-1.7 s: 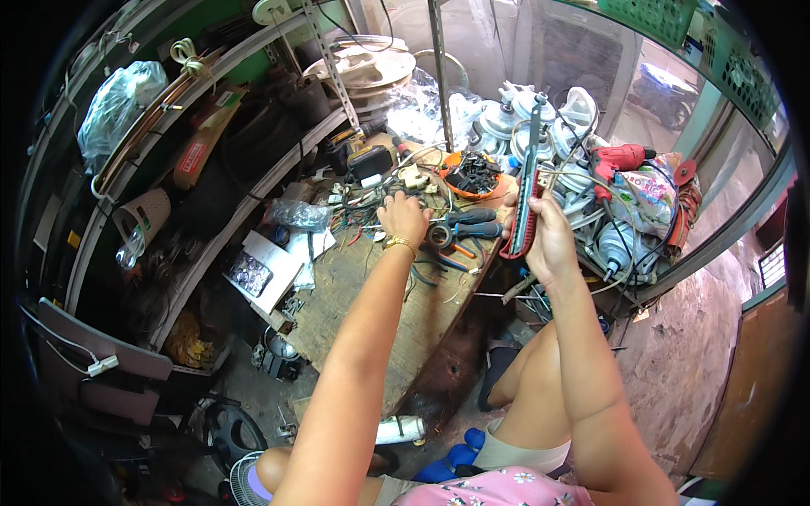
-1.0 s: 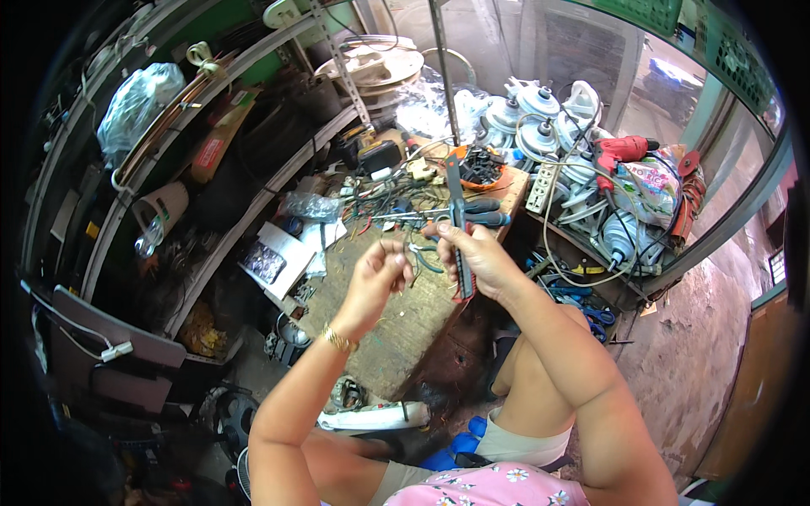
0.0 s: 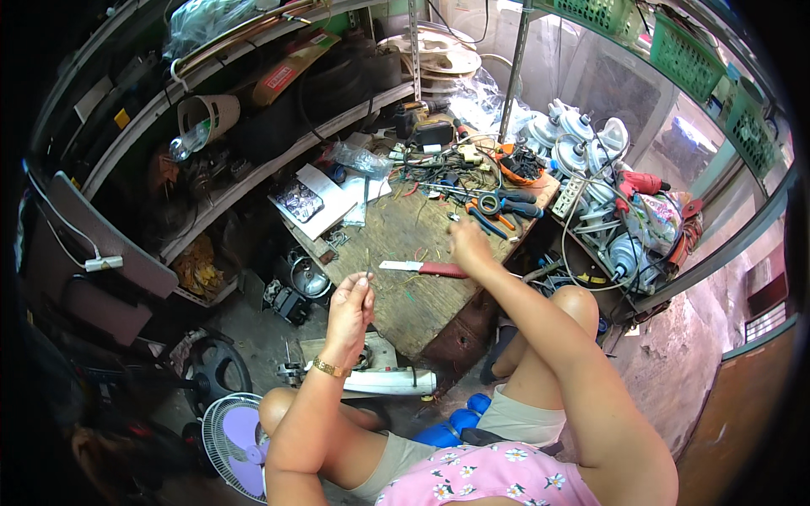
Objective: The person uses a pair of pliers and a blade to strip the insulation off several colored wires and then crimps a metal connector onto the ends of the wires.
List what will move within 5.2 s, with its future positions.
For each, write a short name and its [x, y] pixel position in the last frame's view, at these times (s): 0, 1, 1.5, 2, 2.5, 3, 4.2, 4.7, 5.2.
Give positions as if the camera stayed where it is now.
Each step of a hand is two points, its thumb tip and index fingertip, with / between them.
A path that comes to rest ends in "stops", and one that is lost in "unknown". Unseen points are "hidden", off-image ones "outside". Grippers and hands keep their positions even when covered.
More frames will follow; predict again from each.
red utility knife: [434, 269] [434, 269] [434, 269] [434, 269] [434, 269] [434, 269] [424, 268] [415, 287] [431, 267]
metal knife blade: [396, 266] [396, 266] [396, 266] [396, 266] [396, 266] [396, 266] [392, 234] [371, 264] [367, 262]
teal-handled cutting pliers: [461, 224] [464, 343] [467, 346] [472, 378] [458, 397] [476, 267] [470, 240] stops
short blue wire: [370, 269] [435, 316] [448, 329] [454, 355] [376, 278] [382, 276] [371, 267] [356, 264] [339, 263]
left hand: [364, 279]/[371, 278] [429, 318]/[432, 321] [447, 338]/[443, 334] [451, 360]/[445, 358] [372, 278]/[383, 279] [384, 283]/[390, 280] [375, 267]/[374, 269] [370, 258]/[374, 263] [357, 253]/[353, 262]
right hand: [452, 242]/[453, 236] [471, 353]/[464, 343] [469, 356]/[468, 346] [468, 373]/[466, 384] [462, 394]/[451, 392] [479, 277]/[477, 262] [419, 276]/[421, 261] [414, 290]/[411, 290] [428, 274]/[426, 267]

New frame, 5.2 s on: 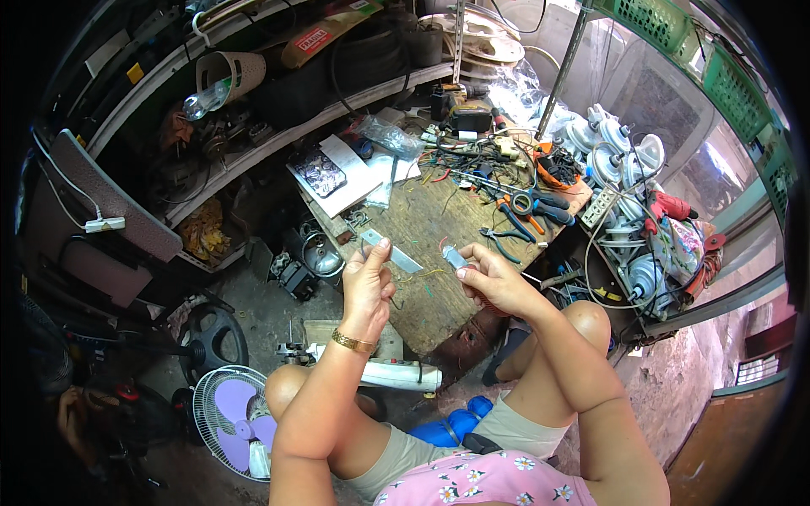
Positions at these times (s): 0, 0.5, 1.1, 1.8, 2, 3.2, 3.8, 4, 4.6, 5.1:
red utility knife: [461, 266] [461, 269] [461, 269] [456, 279] [453, 284] [448, 286] [449, 285] [472, 272] [475, 307] [490, 248]
metal knife blade: [392, 252] [400, 255] [402, 258] [406, 262] [403, 260] [423, 267] [426, 269] [454, 248] [463, 249] [478, 226]
short blue wire: [362, 249] [372, 248] [377, 248] [375, 252] [372, 252] [410, 271] [415, 269] [431, 268] [445, 279] [449, 269]
left hand: [383, 241]/[377, 250] [389, 245]/[384, 255] [394, 251]/[387, 253] [397, 254]/[386, 258] [393, 250]/[383, 257] [429, 270]/[423, 278] [429, 271]/[425, 279] [427, 269]/[429, 274] [440, 282]/[438, 281] [436, 287]/[435, 290]
right hand: [457, 273]/[455, 264] [459, 273]/[457, 275] [460, 273]/[457, 273] [456, 284]/[456, 284] [453, 291]/[455, 288] [445, 286]/[446, 290] [446, 282]/[446, 289] [451, 269]/[450, 271] [451, 270]/[449, 276] [462, 248]/[467, 251]

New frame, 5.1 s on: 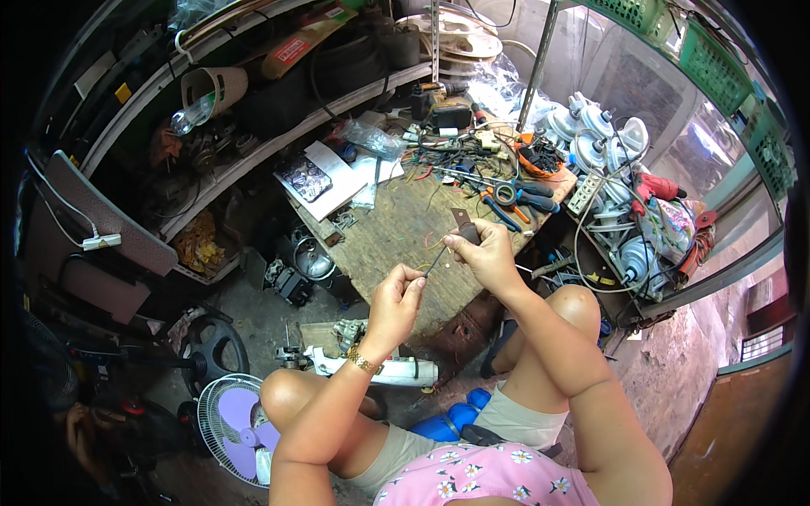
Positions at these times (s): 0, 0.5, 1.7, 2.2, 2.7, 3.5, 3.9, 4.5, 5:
red utility knife: [472, 238] [480, 264] [445, 277] [444, 277] [448, 276] [458, 272] [463, 272] [489, 260] [515, 262]
metal knife blade: [461, 218] [464, 218] [416, 274] [422, 270] [428, 268] [437, 264] [441, 265] [467, 249] [502, 231]
short blue wire: [434, 262] [418, 244] [448, 255] [451, 256] [451, 255] [448, 265] [451, 269] [456, 276] [465, 276]
left hand: [423, 279]/[422, 283] [411, 271]/[412, 268] [425, 281]/[426, 280] [427, 283]/[429, 282] [430, 287]/[430, 284] [433, 295]/[436, 290] [436, 299]/[440, 294] [438, 310]/[440, 309] [439, 309]/[444, 306]
right hand: [445, 240]/[451, 242] [465, 231]/[455, 227] [432, 280]/[430, 272] [436, 274]/[435, 268] [440, 272]/[440, 267] [451, 267]/[451, 259] [457, 268]/[455, 260] [484, 241]/[482, 237] [490, 256]/[487, 245]

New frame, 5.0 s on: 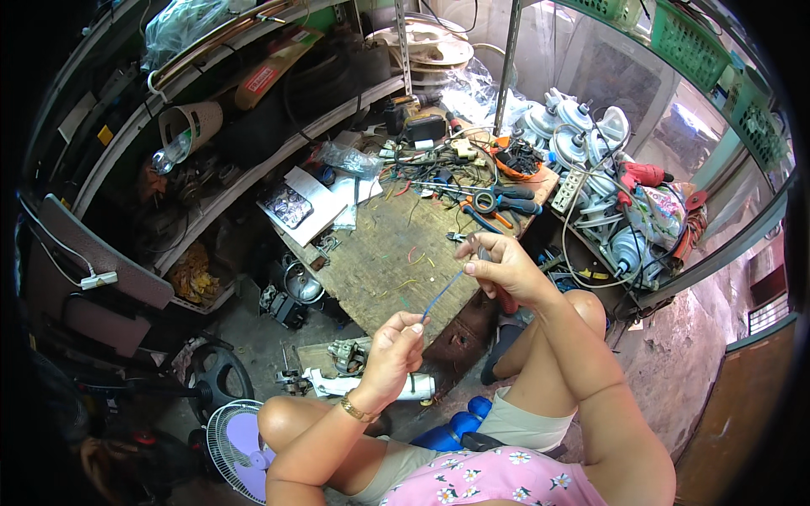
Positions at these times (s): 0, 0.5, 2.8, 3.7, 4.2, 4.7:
red utility knife: [491, 273] [456, 276] [587, 198] [576, 204] [440, 285] [392, 296]
metal knife blade: [475, 243] [441, 262] [600, 163] [574, 175] [451, 232] [366, 271]
short dark green wire: hidden hidden hidden [421, 152] [377, 289] [378, 286]
left hand: [420, 327]/[425, 323] [420, 310]/[425, 313] [425, 171]/[422, 165] [419, 122]/[423, 129] [371, 265]/[381, 254] [372, 294]/[385, 289]
right hand: [463, 270]/[461, 258] [438, 283]/[437, 272] [594, 194]/[581, 190] [544, 198]/[539, 191] [403, 262]/[410, 242] [463, 251]/[474, 243]

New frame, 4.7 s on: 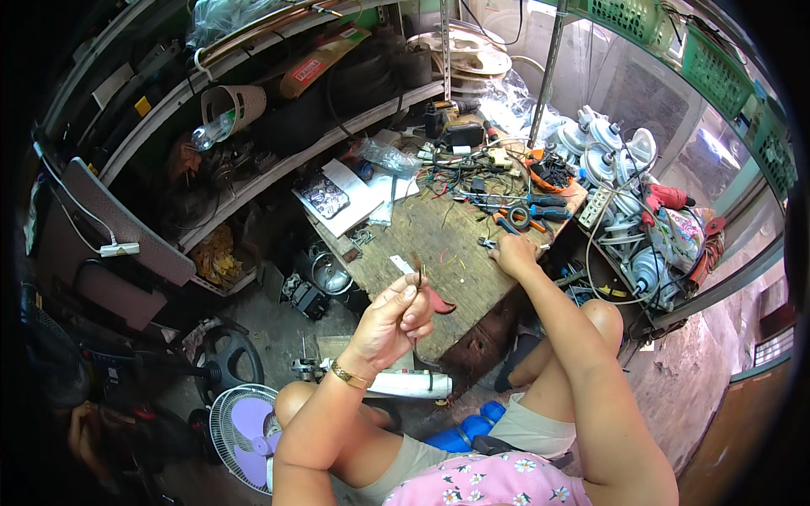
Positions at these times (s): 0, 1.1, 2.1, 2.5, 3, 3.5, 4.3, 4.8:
red utility knife: [429, 292] [429, 292] [429, 292] [429, 292] [429, 292] [429, 292] [429, 292] [453, 261]
metal knife blade: [400, 264] [400, 264] [400, 264] [400, 264] [400, 264] [400, 264] [400, 264] [433, 216]
teal-handled cutting pliers: [496, 248] [485, 340] [487, 396] [502, 365] [501, 357] [501, 242] stops
short dark green wire: [419, 278] [468, 308] [473, 356] [456, 343] [454, 342] [435, 310] [379, 279] [391, 277]
left hand: [412, 285]/[426, 282] [455, 321]/[465, 310] [474, 352]/[473, 353] [461, 329]/[468, 336] [453, 328]/[461, 339] [431, 309]/[441, 311] [383, 286]/[390, 283] [387, 289]/[397, 294]
right hand: [491, 257]/[502, 250] [485, 352]/[480, 343] [483, 388]/[481, 399] [496, 363]/[488, 364] [492, 355]/[489, 352] [461, 277]/[458, 257] [417, 267]/[424, 261] [445, 242]/[443, 236]

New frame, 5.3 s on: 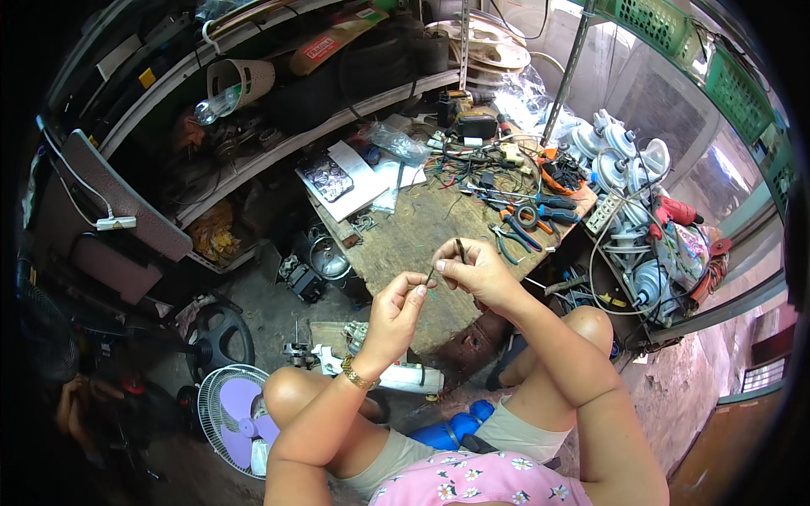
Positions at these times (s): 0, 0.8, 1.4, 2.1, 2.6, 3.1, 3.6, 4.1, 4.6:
red utility knife: [464, 263] [452, 280] [448, 294] [504, 262] [489, 277] [460, 301] [470, 291] [504, 273] [504, 275]
metal knife blade: [459, 247] [430, 268] [423, 285] [449, 275] [468, 268] [437, 295] [443, 285] [490, 254] [493, 255]
short dark green wire: [430, 276] [428, 285] [431, 285] [440, 290] [445, 289] [442, 302] [449, 291] [454, 294] [464, 307]
left hand: [426, 287]/[433, 284] [421, 283]/[427, 292] [425, 291]/[427, 297] [429, 304]/[429, 310] [433, 297]/[443, 308] [436, 298]/[439, 308] [438, 304]/[440, 322] [438, 303]/[441, 324] [450, 317]/[450, 334]
right hand: [437, 261]/[437, 264] [441, 278]/[436, 269] [437, 293]/[434, 283] [488, 239]/[484, 232] [481, 271]/[470, 258] [451, 300]/[447, 292] [467, 272]/[464, 265] [477, 280]/[472, 265] [486, 279]/[483, 271]

